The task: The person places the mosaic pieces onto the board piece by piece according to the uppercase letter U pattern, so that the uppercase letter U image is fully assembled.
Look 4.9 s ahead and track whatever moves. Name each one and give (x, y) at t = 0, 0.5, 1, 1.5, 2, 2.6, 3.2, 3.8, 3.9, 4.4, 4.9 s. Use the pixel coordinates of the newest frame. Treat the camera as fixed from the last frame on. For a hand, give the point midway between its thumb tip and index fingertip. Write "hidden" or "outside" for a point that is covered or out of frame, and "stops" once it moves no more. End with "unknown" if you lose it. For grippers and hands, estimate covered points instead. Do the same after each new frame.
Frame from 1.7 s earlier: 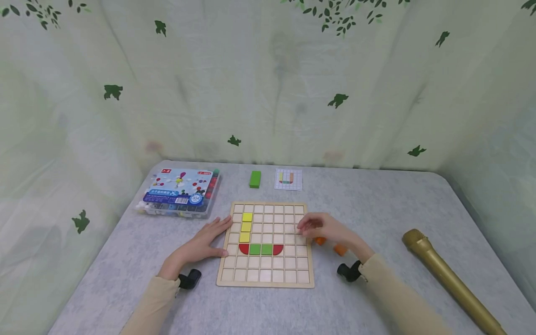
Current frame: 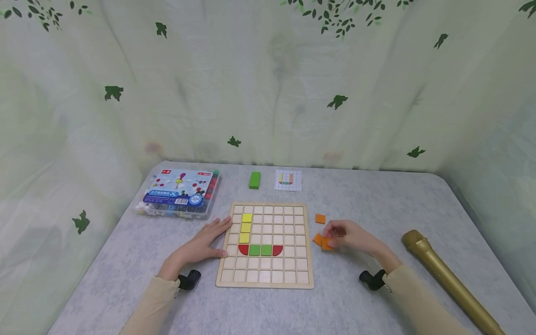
orange square tile: (327, 245) (296, 238) (278, 239) stops
orange square tile: (317, 239) (317, 239) (317, 239) (317, 239) (317, 239) (318, 240) (318, 238) (293, 229) (289, 228) (279, 228) (278, 228)
right hand: (317, 241) (288, 234) (270, 235) (271, 234) (296, 227) (311, 237) (309, 236) (285, 224) (281, 223) (271, 224) (270, 225)

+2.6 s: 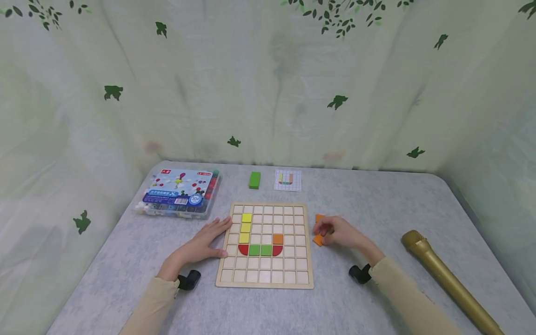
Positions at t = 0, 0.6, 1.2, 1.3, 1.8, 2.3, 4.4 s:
orange square tile: (318, 240) (318, 239) (293, 229) (289, 228) (279, 228) stops
orange square tile: (319, 218) (319, 218) (319, 218) (319, 218) (319, 218) (319, 218) (304, 217)
right hand: (311, 237) (309, 237) (285, 224) (281, 224) (271, 224) (269, 225) (297, 214)

